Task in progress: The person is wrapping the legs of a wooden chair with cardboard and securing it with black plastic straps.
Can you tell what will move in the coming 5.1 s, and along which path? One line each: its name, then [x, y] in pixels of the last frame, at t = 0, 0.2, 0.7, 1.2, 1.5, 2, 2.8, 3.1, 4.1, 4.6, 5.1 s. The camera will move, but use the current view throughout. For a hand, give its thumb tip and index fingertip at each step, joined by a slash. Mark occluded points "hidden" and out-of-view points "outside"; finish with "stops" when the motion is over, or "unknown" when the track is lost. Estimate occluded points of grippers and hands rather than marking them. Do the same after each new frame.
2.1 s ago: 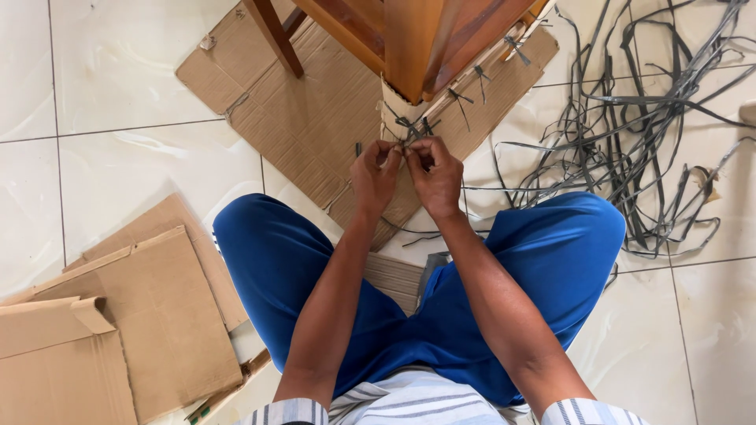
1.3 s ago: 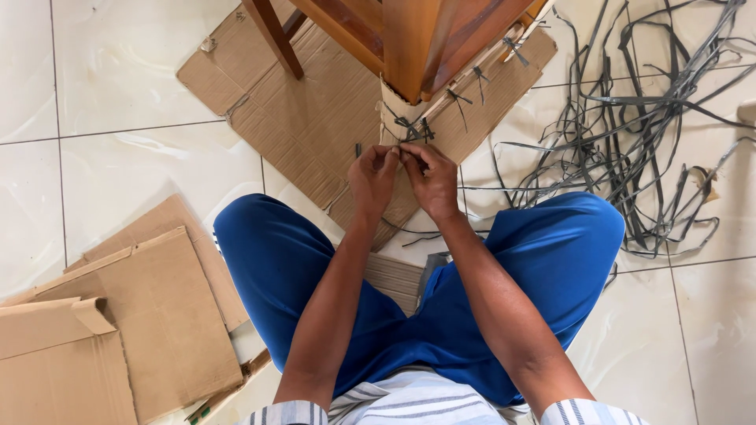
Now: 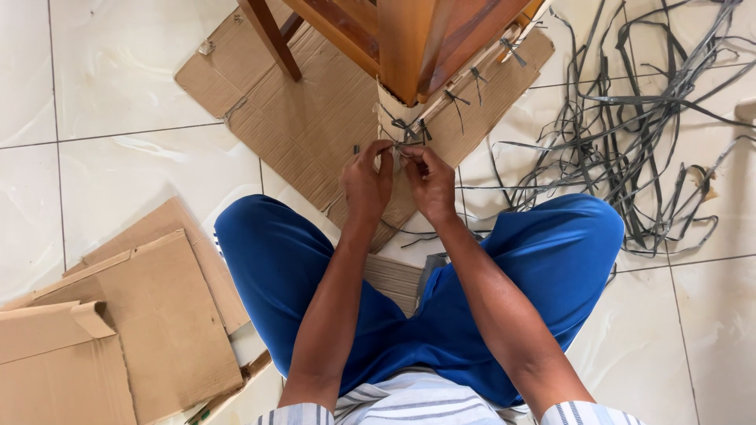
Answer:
short black plastic strap: hidden hidden hidden hidden hidden hidden [472, 218] [469, 220] [433, 206] [432, 193] [459, 122]
left hand: [388, 150]/[389, 144] [387, 146]/[386, 140] [385, 145]/[385, 139] [391, 146]/[388, 139] [423, 172]/[415, 168] [441, 214]/[434, 205] [431, 222]/[425, 214] [432, 221]/[425, 213] [432, 196]/[430, 198] [432, 193]/[432, 196] [395, 159]/[394, 154]
right hand: [404, 161]/[402, 150] [408, 159]/[411, 155] [405, 165]/[407, 161] [401, 175]/[406, 174] [415, 201]/[414, 192] [445, 223]/[450, 219] [514, 215]/[518, 199] [510, 212]/[513, 204] [435, 217]/[434, 213] [436, 189]/[429, 192] [458, 128]/[456, 131]

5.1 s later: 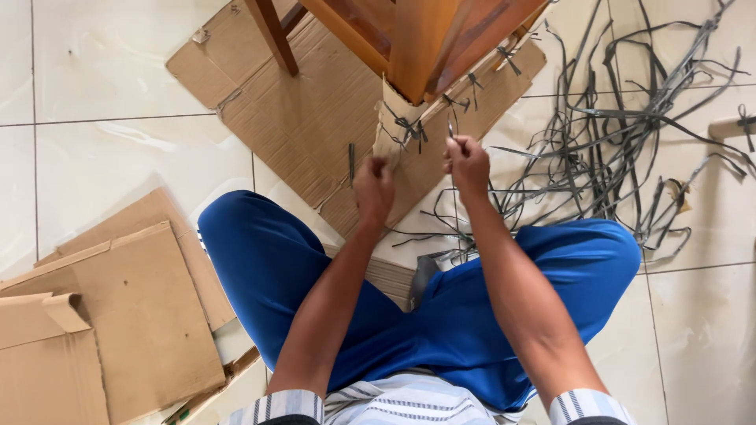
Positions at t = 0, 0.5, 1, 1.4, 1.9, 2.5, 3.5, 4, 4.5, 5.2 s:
short black plastic strap: [450, 133] [398, 137] [392, 141] [392, 158] [389, 169] [392, 175] [397, 177] [396, 178] [394, 175] [395, 169]
left hand: [385, 166]/[384, 161] [369, 140]/[384, 108] [369, 141]/[367, 139] [372, 159]/[372, 162] [386, 171]/[388, 173] [391, 173]/[388, 174] [398, 182]/[400, 182] [393, 184]/[393, 179] [392, 176]/[387, 178] [387, 170]/[389, 172]
right hand: [449, 139]/[446, 142] [417, 142]/[417, 141] [409, 133]/[410, 137] [415, 154]/[414, 158] [397, 180]/[399, 180] [394, 193]/[402, 194] [398, 173]/[403, 173] [402, 176]/[402, 170] [400, 179]/[399, 174] [401, 171]/[403, 170]

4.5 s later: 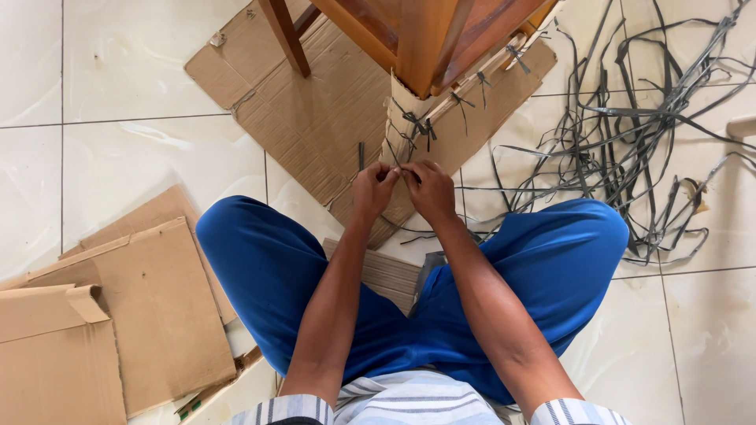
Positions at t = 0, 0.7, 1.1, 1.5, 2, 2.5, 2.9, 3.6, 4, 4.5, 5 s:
left hand: [397, 169]/[392, 171] [392, 163]/[394, 165] [393, 171]/[394, 163] [396, 173]/[392, 168] [389, 170]/[384, 169] [379, 164]/[376, 163] [375, 161]/[371, 161] [386, 172]/[394, 165] [387, 166]/[393, 167] [377, 161]/[386, 159] [387, 181]/[390, 173]
right hand: [404, 171]/[404, 166] [405, 163]/[407, 162] [405, 166]/[406, 161] [408, 173]/[403, 165] [419, 158]/[426, 156] [427, 152]/[433, 152] [425, 153]/[432, 155] [413, 167]/[410, 161] [420, 162]/[412, 165] [421, 164]/[412, 161] [399, 170]/[396, 159]

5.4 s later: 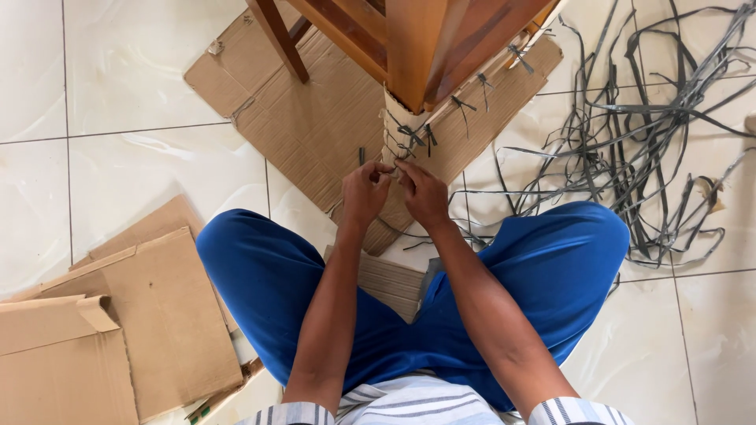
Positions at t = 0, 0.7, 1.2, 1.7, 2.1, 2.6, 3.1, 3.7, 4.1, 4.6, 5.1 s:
left hand: [387, 175]/[387, 170] [393, 159]/[390, 158] [392, 159]/[389, 161] [390, 162]/[389, 160] [394, 165]/[391, 165] [391, 160]/[389, 159] [390, 163]/[388, 160] [390, 158]/[388, 153] [389, 155]/[389, 150] [392, 157]/[389, 153] [397, 172]/[395, 167]
right hand: [403, 176]/[397, 160] [402, 170]/[400, 163] [400, 169]/[400, 160] [404, 164]/[405, 164] [403, 167]/[400, 163] [399, 172]/[396, 165] [398, 171]/[397, 164] [404, 170]/[406, 171] [402, 173]/[402, 177] [396, 193]/[397, 196] [406, 222]/[407, 221]

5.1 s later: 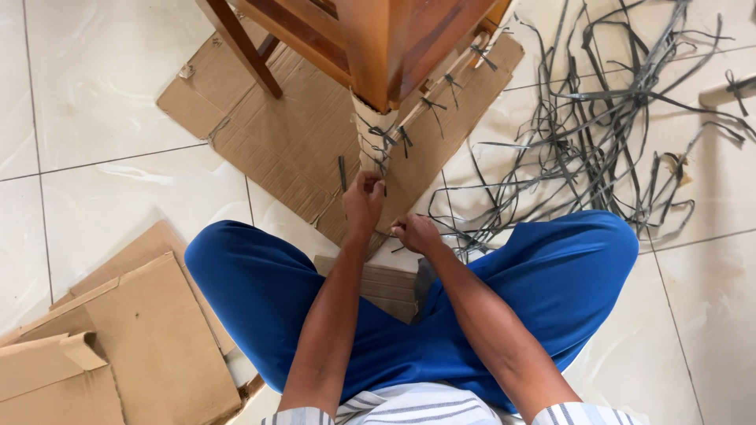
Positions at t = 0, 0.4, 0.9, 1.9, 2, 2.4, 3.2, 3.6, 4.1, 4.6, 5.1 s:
short black plastic strap: [382, 169] [415, 154] stops
short black plastic strap: hidden [412, 215] [407, 230] [402, 205] [400, 200] [401, 196] [449, 150] [425, 151] [424, 168] [389, 166] [402, 182]
left hand: [380, 181]/[378, 176] [402, 207]/[397, 204] [403, 207]/[400, 205] [398, 209]/[393, 198] [405, 206]/[400, 201] [402, 190]/[408, 203] [367, 159]/[372, 162] [385, 149]/[387, 147] [387, 148]/[402, 151] [373, 171]/[369, 165] [394, 187]/[389, 188]
right hand: [394, 229]/[395, 227] [406, 233]/[412, 220] [406, 248]/[408, 237] [407, 206]/[404, 201] [406, 203]/[399, 202] [414, 198]/[411, 192] [461, 168]/[457, 169] [435, 160]/[430, 160] [421, 165]/[416, 173] [430, 173]/[426, 171] [417, 191]/[417, 189]

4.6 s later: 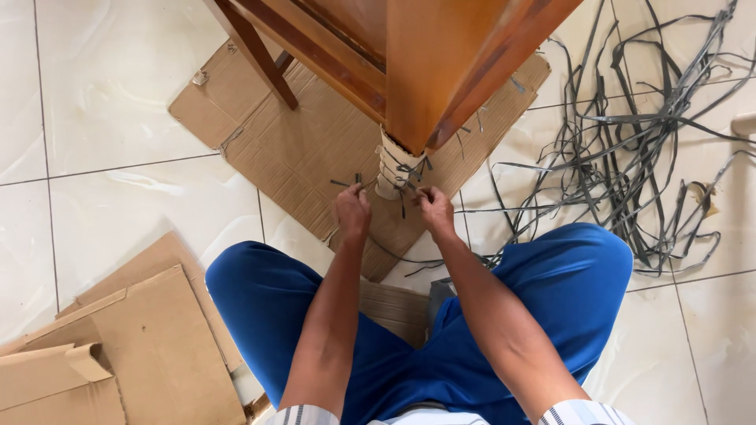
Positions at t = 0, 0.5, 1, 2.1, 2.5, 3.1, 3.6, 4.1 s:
short black plastic strap: [378, 184] [391, 201] [393, 208] [394, 198] stops
left hand: [361, 188]/[358, 182] [383, 205]/[378, 205] [390, 203]/[387, 203] [393, 206]/[391, 207] [394, 211]/[395, 208] [389, 195]/[385, 201] [383, 195]/[392, 200] [364, 185]/[392, 196]
right hand: [419, 193]/[416, 190] [405, 212]/[406, 209] [399, 221]/[401, 218] [394, 200]/[395, 194] [392, 198]/[394, 194] [396, 205]/[391, 198] [397, 202]/[398, 200] [397, 198]/[396, 207]

